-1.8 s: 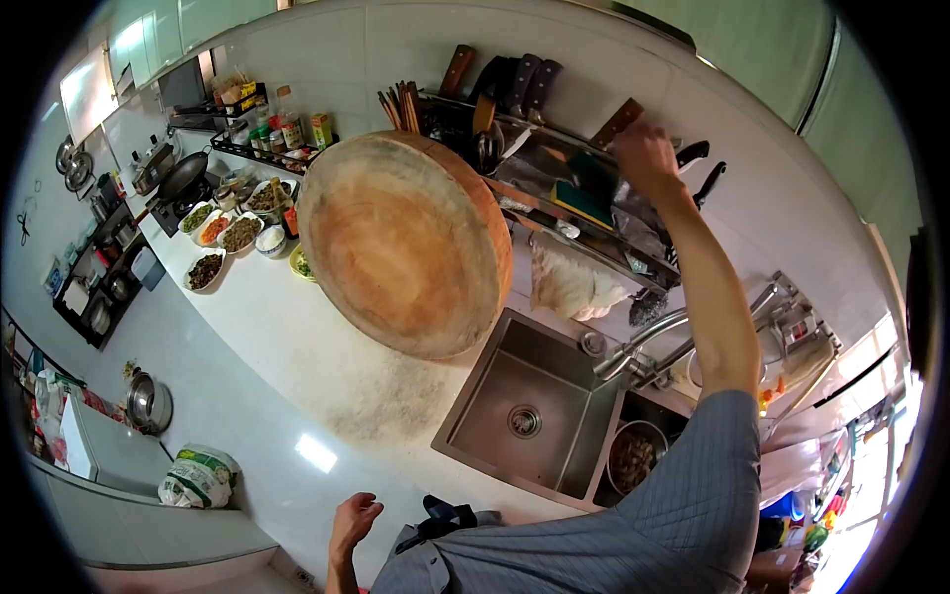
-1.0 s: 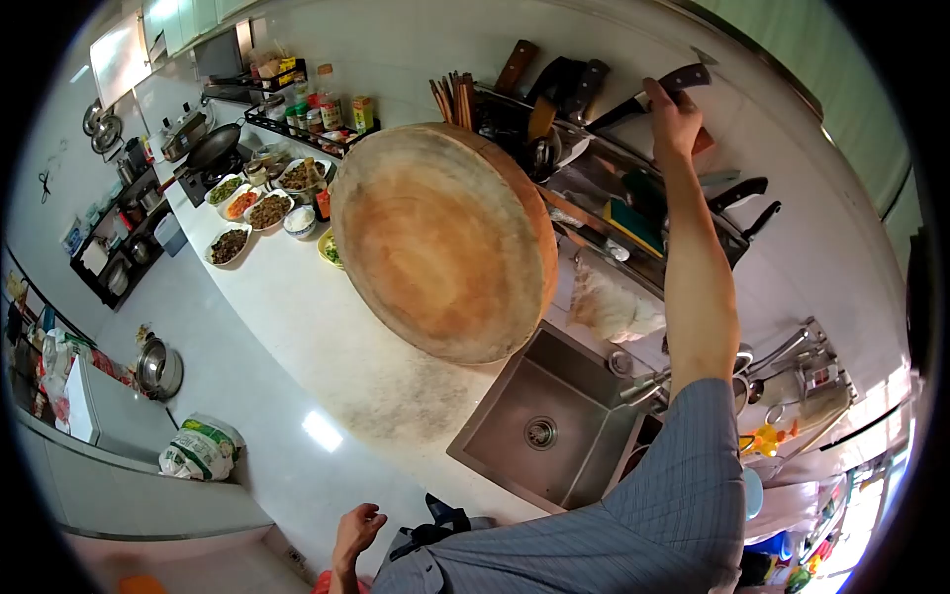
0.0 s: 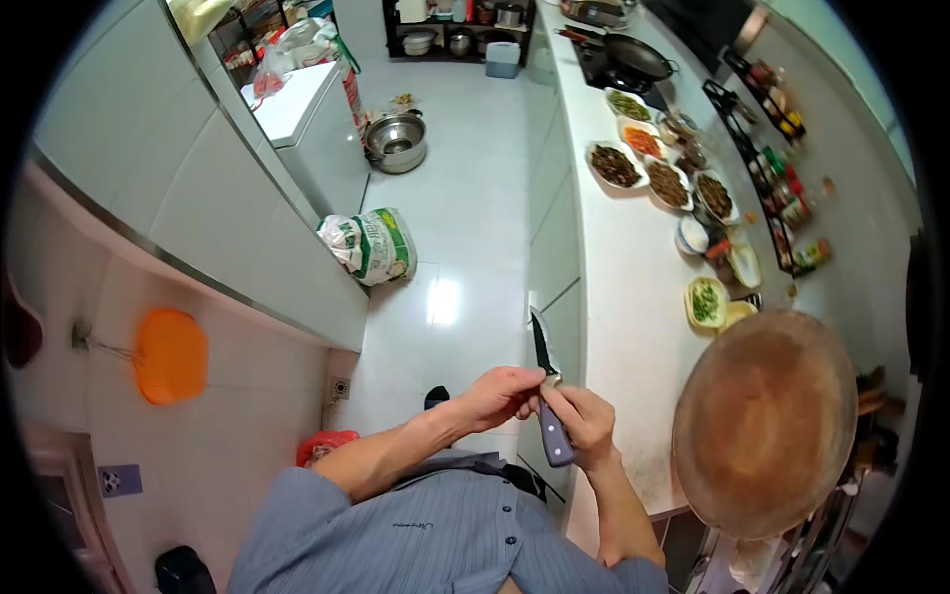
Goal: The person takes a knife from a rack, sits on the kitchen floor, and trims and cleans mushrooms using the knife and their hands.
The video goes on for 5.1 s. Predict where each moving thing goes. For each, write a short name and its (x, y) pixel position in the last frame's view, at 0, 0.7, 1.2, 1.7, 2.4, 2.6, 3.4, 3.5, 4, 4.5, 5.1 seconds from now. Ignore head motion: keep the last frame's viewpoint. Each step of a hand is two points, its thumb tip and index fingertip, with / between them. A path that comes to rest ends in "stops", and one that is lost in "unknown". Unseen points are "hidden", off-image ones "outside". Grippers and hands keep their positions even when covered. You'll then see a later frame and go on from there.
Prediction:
purple-handled knife: (548, 383) (476, 174) (507, 176) (495, 106) (475, 57) (473, 53) (452, 27) (451, 31) (412, 74) (403, 65) (403, 78)
large bolete mushroom: hidden (407, 115) (407, 115) (407, 115) (407, 115) (407, 115) (407, 115) (407, 115) (407, 115) (409, 118) (415, 86)
left hand: (538, 370)/(544, 393) (481, 182)/(477, 194) (401, 201)/(400, 208) (424, 106)/(422, 113) (442, 69)/(441, 74) (445, 59)/(446, 63) (445, 32)/(447, 35) (451, 29)/(454, 31) (419, 95)/(418, 98) (407, 115)/(405, 118) (408, 85)/(404, 89)
right hand: (551, 408)/(545, 387) (474, 202)/(478, 202) (504, 187)/(506, 189) (494, 114)/(497, 115) (483, 59)/(485, 64) (484, 55)/(486, 58) (462, 24)/(462, 26) (459, 27)/(460, 29) (416, 75)/(417, 76) (407, 67)/(406, 69) (408, 77)/(404, 79)

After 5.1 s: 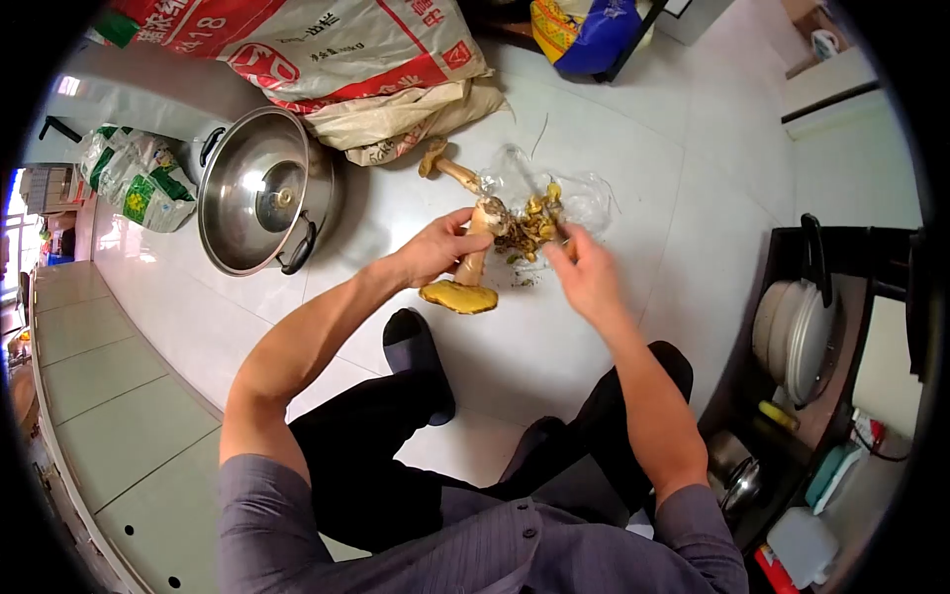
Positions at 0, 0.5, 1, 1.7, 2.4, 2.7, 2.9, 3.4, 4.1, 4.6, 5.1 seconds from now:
purple-handled knife: (557, 226) (507, 239) (518, 252) (525, 259) (520, 267) (525, 260) (555, 262) (521, 269) (519, 277) (547, 255) (524, 276)
large bolete mushroom: (468, 273) (474, 279) (488, 299) (477, 306) (482, 310) (485, 306) (486, 308) (489, 310) (495, 296) (497, 313) (498, 297)
left hand: (491, 238)/(496, 220) (497, 240)/(502, 228) (514, 260)/(516, 268) (507, 268)/(507, 265) (509, 274)/(506, 277) (516, 269)/(512, 268) (518, 275)/(517, 266) (516, 276)/(510, 285) (511, 268)/(510, 254) (516, 283)/(517, 278) (510, 271)/(519, 257)
right hand: (553, 247)/(565, 229) (536, 260)/(539, 231) (550, 265)/(550, 242) (540, 281)/(551, 269) (543, 282)/(550, 270) (547, 282)/(558, 269) (557, 278)/(568, 267) (546, 282)/(552, 270) (542, 289)/(547, 270) (563, 282)/(571, 265) (544, 288)/(547, 265)

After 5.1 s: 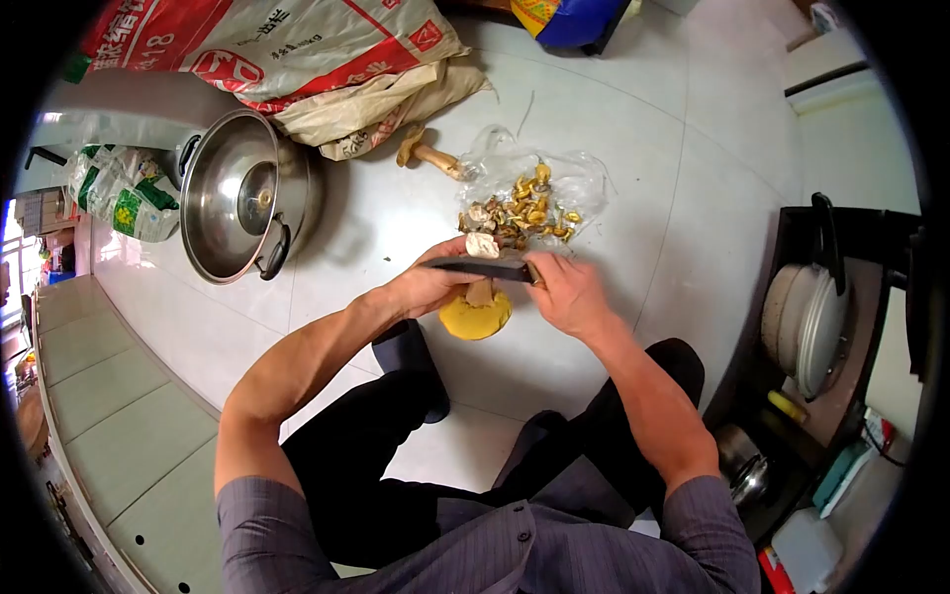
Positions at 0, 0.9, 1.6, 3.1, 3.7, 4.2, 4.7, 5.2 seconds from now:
purple-handled knife: (508, 270) (511, 266) (526, 253) (538, 246) (542, 222) (549, 216) (573, 205) (551, 214)
large bolete mushroom: (478, 296) (469, 304) (462, 300) (470, 293) (485, 282) (493, 260) (500, 264) (470, 261)
left hand: (490, 267)/(502, 250) (488, 277)/(498, 257) (485, 283)/(497, 265) (493, 261)/(495, 252) (481, 275)/(501, 242) (480, 291)/(500, 243) (477, 309)/(496, 274) (468, 274)/(468, 262)
right hand: (530, 282)/(533, 258) (535, 283)/(539, 259) (546, 276)/(552, 256) (542, 265)/(551, 250) (536, 257)/(549, 252) (523, 264)/(536, 248) (536, 260)/(545, 230) (528, 254)/(530, 245)

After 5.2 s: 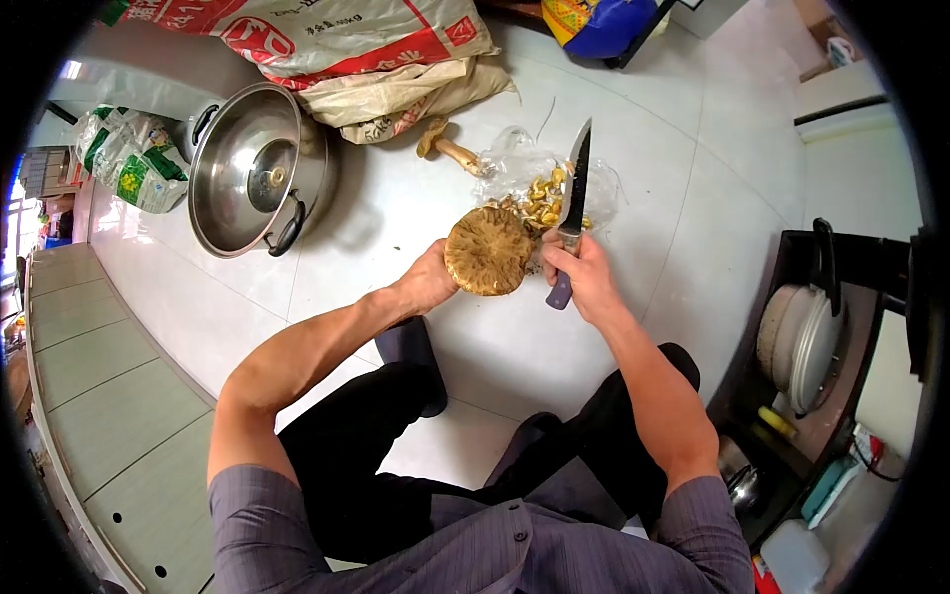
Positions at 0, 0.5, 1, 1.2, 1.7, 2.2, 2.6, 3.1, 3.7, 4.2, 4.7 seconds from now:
purple-handled knife: (572, 214) (556, 209) (542, 209) (551, 207) (563, 204) (555, 204) (551, 208) (556, 210) (557, 211) (557, 215) (545, 231)
large bolete mushroom: (488, 252) (493, 252) (490, 264) (501, 257) (505, 254) (499, 258) (498, 259) (493, 260) (492, 261) (488, 266) (445, 242)
left hand: (487, 265)/(486, 254) (489, 271)/(491, 259) (498, 271)/(492, 288) (504, 254)/(500, 282) (498, 241)/(502, 228) (490, 244)/(501, 229) (489, 248)/(500, 228) (484, 244)/(504, 230) (482, 243)/(504, 230) (481, 246)/(502, 233) (437, 230)/(443, 224)
right hand: (546, 250)/(548, 242) (532, 247)/(537, 240) (519, 255)/(532, 245) (531, 247)/(540, 243) (543, 242)/(544, 236) (539, 251)/(539, 242) (537, 252)/(540, 250) (538, 256)/(541, 252) (540, 262)/(546, 260) (536, 269)/(541, 257) (535, 262)/(544, 267)

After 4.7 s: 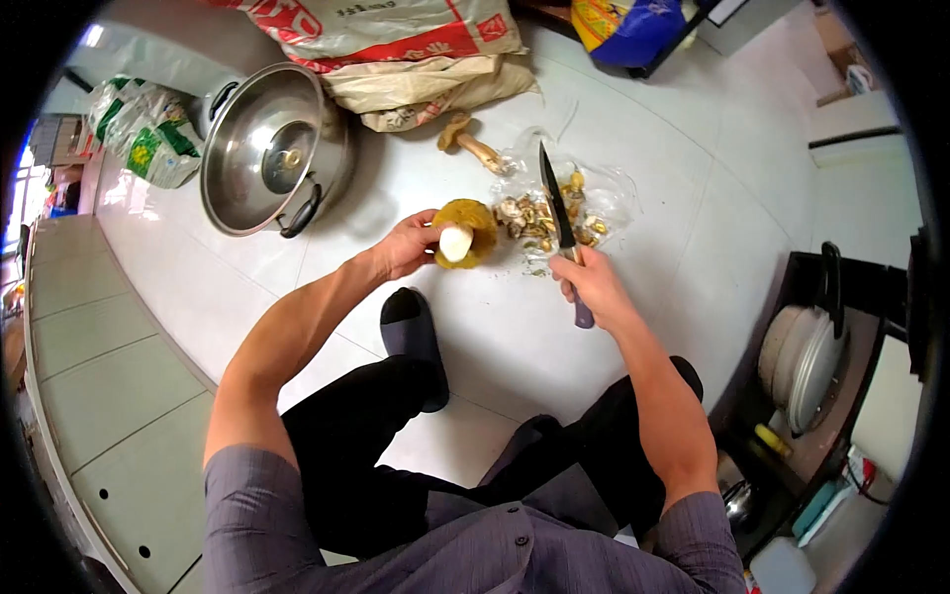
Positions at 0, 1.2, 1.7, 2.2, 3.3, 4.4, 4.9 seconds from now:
purple-handled knife: (564, 233) (572, 231) (590, 246) (582, 223) (544, 244) (548, 254) (576, 254)
large bolete mushroom: (463, 236) (412, 227) stops
smaller bolete mushroom: (469, 143) (469, 143) (473, 150) (501, 172) (511, 279) (520, 281) (519, 265)
left hand: (455, 224)/(461, 218) (464, 175)/(477, 158) (475, 159)/(479, 151) (491, 167)/(516, 156) (548, 260)/(538, 265) (549, 269)/(549, 269) (542, 258)/(547, 245)
right hand: (552, 262)/(560, 269) (565, 260)/(570, 269) (581, 279)/(590, 291) (567, 256)/(571, 266) (564, 267)/(580, 257) (565, 280)/(578, 268) (581, 278)/(595, 273)

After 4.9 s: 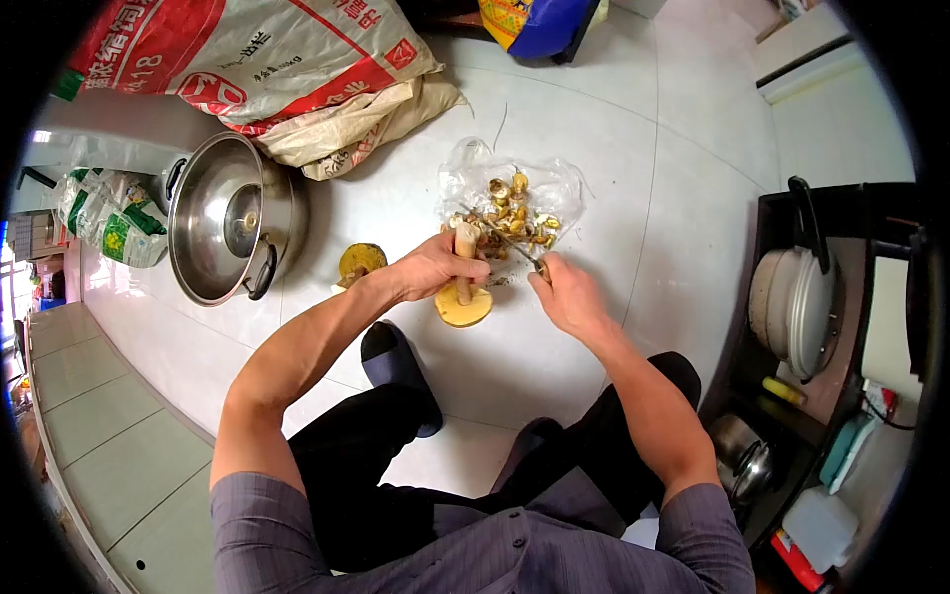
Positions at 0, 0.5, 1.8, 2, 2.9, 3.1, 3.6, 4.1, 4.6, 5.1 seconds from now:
purple-handled knife: (525, 257) (498, 262) (515, 264) (517, 258) (503, 247) (492, 259) (530, 265) (527, 268) (512, 268) (500, 267)
smaller bolete mushroom: (465, 282) (476, 293) (468, 311) (466, 299) (464, 285) (458, 293) (460, 261) (383, 273) (327, 291) (316, 331)
left hand: (487, 271)/(491, 256) (495, 272)/(506, 259) (490, 312)/(493, 301) (491, 291)/(489, 284) (492, 275)/(490, 273) (488, 284)/(483, 270) (475, 274)/(464, 242) (393, 236)/(401, 242) (324, 275)/(338, 256) (321, 324)/(328, 314)
right hand: (535, 280)/(549, 271) (522, 281)/(532, 268) (530, 284)/(538, 272) (537, 285)/(547, 272) (519, 270)/(530, 254) (513, 276)/(520, 259) (542, 288)/(554, 281) (531, 283)/(540, 272) (514, 282)/(524, 272) (500, 281)/(510, 271)

